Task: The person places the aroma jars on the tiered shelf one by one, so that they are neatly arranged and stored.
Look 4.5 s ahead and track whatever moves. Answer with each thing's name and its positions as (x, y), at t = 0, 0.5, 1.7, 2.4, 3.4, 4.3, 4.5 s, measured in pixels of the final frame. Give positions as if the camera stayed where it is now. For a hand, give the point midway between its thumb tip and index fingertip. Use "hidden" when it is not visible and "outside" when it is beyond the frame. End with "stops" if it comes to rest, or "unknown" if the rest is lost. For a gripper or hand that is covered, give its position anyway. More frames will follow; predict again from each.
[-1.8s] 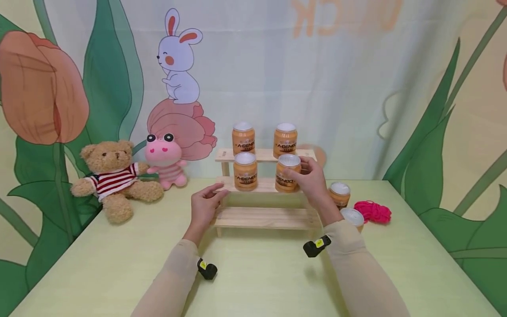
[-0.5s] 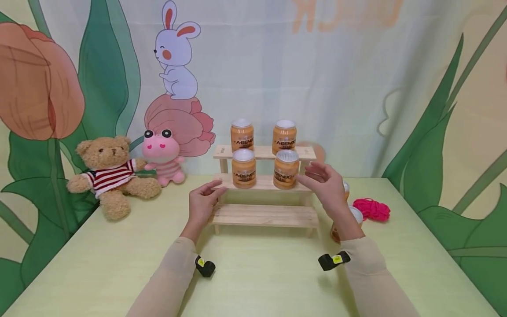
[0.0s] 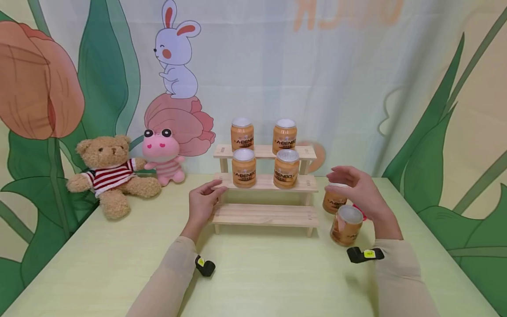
orange aroma jar with white lid: (346, 225) (346, 225) (345, 223) (335, 214) (273, 212) (249, 202) (246, 202)
right hand: (323, 176) (338, 199) (338, 210) (328, 202) (268, 199) (245, 193) (243, 191)

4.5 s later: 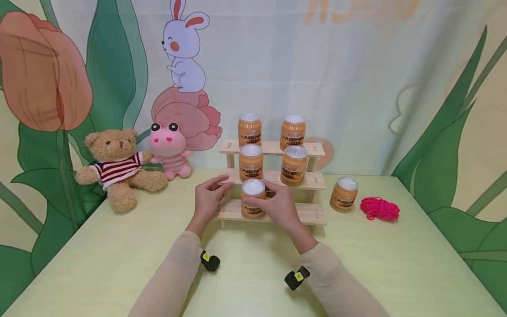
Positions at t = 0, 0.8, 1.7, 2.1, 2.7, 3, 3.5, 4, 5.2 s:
orange aroma jar with white lid: (343, 195) (343, 195) (343, 195) (343, 195) (343, 195) (343, 195) (345, 194) (345, 195) (347, 184)
right hand: (250, 188) (256, 185) (309, 160) (331, 158) (345, 168) (343, 175) (340, 181) (339, 182) (338, 170)

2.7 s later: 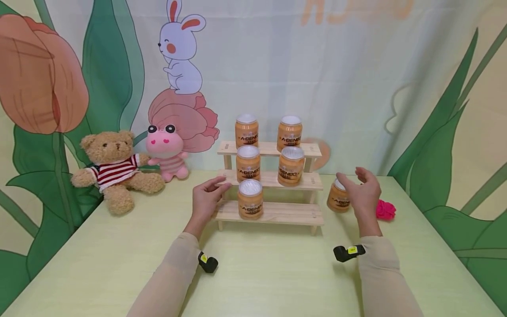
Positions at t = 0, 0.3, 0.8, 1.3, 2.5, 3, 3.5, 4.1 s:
orange aroma jar with white lid: (340, 195) (340, 195) (341, 194) (341, 195) (343, 184) (345, 177) (335, 183) (302, 198)
right hand: (341, 169) (340, 175) (336, 182) (336, 182) (335, 171) (337, 163) (327, 169) (298, 188)

